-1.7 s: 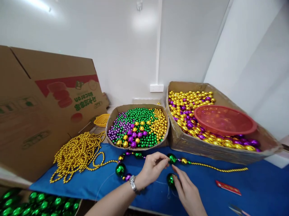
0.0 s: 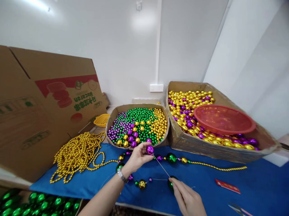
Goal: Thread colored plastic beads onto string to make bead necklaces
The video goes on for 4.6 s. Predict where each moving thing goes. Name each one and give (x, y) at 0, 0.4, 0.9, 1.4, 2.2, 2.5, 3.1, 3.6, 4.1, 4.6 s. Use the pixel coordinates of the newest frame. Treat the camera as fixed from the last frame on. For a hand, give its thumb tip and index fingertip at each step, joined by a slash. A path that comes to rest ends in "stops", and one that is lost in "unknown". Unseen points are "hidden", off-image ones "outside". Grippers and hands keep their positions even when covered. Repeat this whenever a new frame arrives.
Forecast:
long beading needle: (162, 167) (163, 165) (163, 167) (163, 170) (164, 176) (162, 163) (165, 159) (162, 162) stops
medium purple bead: (150, 150) (149, 153) (150, 156) (148, 159) (157, 168) (171, 173) stops
small green bead: hidden hidden hidden hidden hidden hidden (152, 138) (154, 151) (166, 163) (165, 163)
left hand: (155, 157)/(152, 144) (153, 159)/(154, 147) (152, 162)/(153, 149) (148, 165)/(153, 153) (159, 169)/(159, 162) (147, 134)/(149, 134) (152, 137)/(153, 135) (154, 150)/(156, 147) (150, 140)/(150, 136) (148, 134)/(148, 132)
right hand: (174, 186)/(168, 178) (176, 187)/(170, 178) (178, 187)/(170, 178) (182, 188)/(175, 180) (176, 188)/(169, 180) (179, 185)/(173, 177) stops

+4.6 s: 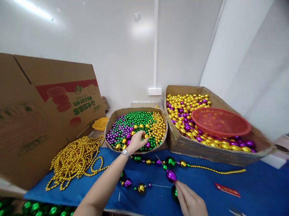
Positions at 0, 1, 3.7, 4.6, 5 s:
long beading needle: (162, 164) (158, 165) hidden (157, 160) hidden
medium purple bead: (171, 176) (168, 178) hidden (174, 182) (179, 183)
small green bead: (165, 167) (161, 170) hidden (168, 174) (172, 174)
medium gold bead: (146, 137) (149, 154) hidden (162, 166) (166, 167)
small purple bead: hidden hidden hidden (153, 153) (159, 163)
left hand: (148, 138)/(147, 135) (151, 158)/(150, 149) (124, 133)/(125, 131) (153, 152)/(152, 150) (156, 152)/(155, 150)

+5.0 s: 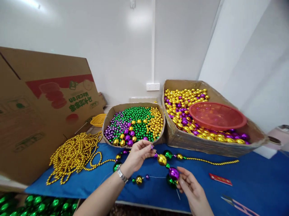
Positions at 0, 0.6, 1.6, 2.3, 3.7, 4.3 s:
long beading needle: hidden hidden hidden hidden (234, 141) outside
multicolored bead necklace: (139, 181) (139, 181) (139, 181) (139, 181) (141, 178) (140, 168)
large green bead: (172, 180) (138, 174) stops
small gold bead: (177, 182) (146, 174) stops
medium purple bead: (174, 174) (184, 167) (183, 181) hidden hidden (169, 179)
small green bead: (168, 166) (181, 161) hidden hidden hidden (176, 183)
medium gold bead: (162, 160) (175, 157) (190, 176) hidden hidden (182, 185)
small purple bead: (156, 156) (168, 149) hidden hidden (189, 176) (190, 187)
left hand: (151, 146)/(151, 144) (170, 152)/(168, 146) (190, 170)/(192, 170) (192, 178)/(194, 177) (191, 178)/(193, 178) (165, 182)/(168, 169)
right hand: (180, 175)/(177, 168) (188, 170)/(186, 162) (183, 183)/(180, 173) (194, 176)/(190, 172) (226, 154)/(220, 156) outside

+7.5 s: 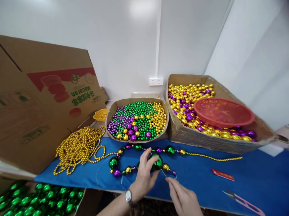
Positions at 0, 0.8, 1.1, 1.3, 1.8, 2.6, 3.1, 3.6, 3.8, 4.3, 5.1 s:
long beading needle: (164, 173) (163, 156) (166, 154) (166, 153) (167, 155) hidden hidden hidden hidden hidden (171, 156)
large green bead: (156, 162) (170, 167) (175, 166) (176, 164) (176, 166) (184, 183) stops
small gold bead: hidden hidden (155, 126) (161, 138) (164, 145) hidden hidden hidden hidden hidden (190, 198)
left hand: (156, 168)/(158, 157) (151, 128)/(152, 125) (155, 128)/(156, 125) (160, 135)/(162, 136) (163, 145)/(163, 143) (186, 180)/(188, 179) (189, 181)/(191, 180) (188, 176)/(190, 177) (186, 173)/(189, 174) (174, 156)/(175, 154) (154, 138)/(156, 134)
right hand: (173, 186)/(165, 179) (179, 183)/(173, 176) (183, 181)/(177, 174) (183, 179)/(177, 172) (185, 181)/(179, 174) (194, 186)/(189, 178) (194, 178)/(189, 175) (192, 174)/(189, 172) (195, 170)/(190, 167) (191, 164)/(188, 161) (184, 172)/(180, 169)

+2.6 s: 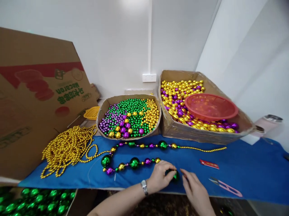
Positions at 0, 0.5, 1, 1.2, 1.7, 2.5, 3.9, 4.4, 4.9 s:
long beading needle: hidden hidden hidden hidden hidden (162, 151) (162, 155) (163, 159) (162, 158)
medium purple bead: hidden hidden hidden hidden hidden (147, 136) (148, 142) (153, 150) (153, 149)
left hand: (175, 172)/(178, 171) (179, 173)/(181, 172) (178, 168)/(180, 169) (176, 166)/(178, 167) (165, 151)/(166, 148) (146, 134)/(148, 130) (148, 139)/(150, 136) (155, 149)/(155, 145) (156, 148)/(156, 144)
right hand: (183, 176)/(179, 170) (182, 170)/(179, 167) (181, 166)/(178, 165) (183, 162)/(180, 160) (180, 157)/(178, 154) (173, 165)/(170, 163) (176, 168)/(171, 164) (173, 167)/(168, 166) (172, 168)/(168, 166)

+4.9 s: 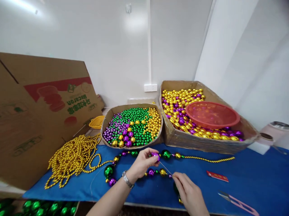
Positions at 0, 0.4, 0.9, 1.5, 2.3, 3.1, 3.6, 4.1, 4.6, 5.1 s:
long beading needle: (166, 168) (167, 171) (164, 159) (165, 159) hidden (238, 158) (279, 194) (268, 199) outside outside
multicolored bead necklace: (124, 176) (124, 176) (124, 176) (124, 176) (124, 176) (129, 177) (155, 172) (150, 174) (158, 172) (165, 175)
medium purple bead: (155, 157) (159, 161) (172, 168) (172, 167) (196, 177) (187, 185) (178, 165) (183, 167) (183, 167) hidden
small green bead: hidden hidden hidden (156, 148) hidden (188, 178) (178, 160) (178, 160) hidden hidden
left hand: (159, 157)/(158, 152) (161, 158)/(161, 155) (148, 133)/(147, 134) (155, 146)/(157, 146) (197, 170)/(198, 170) (197, 171)/(196, 176) (183, 152)/(183, 157) (184, 137)/(182, 140) (193, 149)/(189, 154) (198, 164)/(195, 168)
right hand: (176, 178)/(172, 176) (176, 178)/(172, 176) (179, 176)/(176, 174) (179, 177)/(176, 174) (196, 180)/(192, 177) (234, 157)/(231, 159) outside (281, 195)/(285, 202) (242, 167)/(235, 162) (203, 164)/(201, 168)

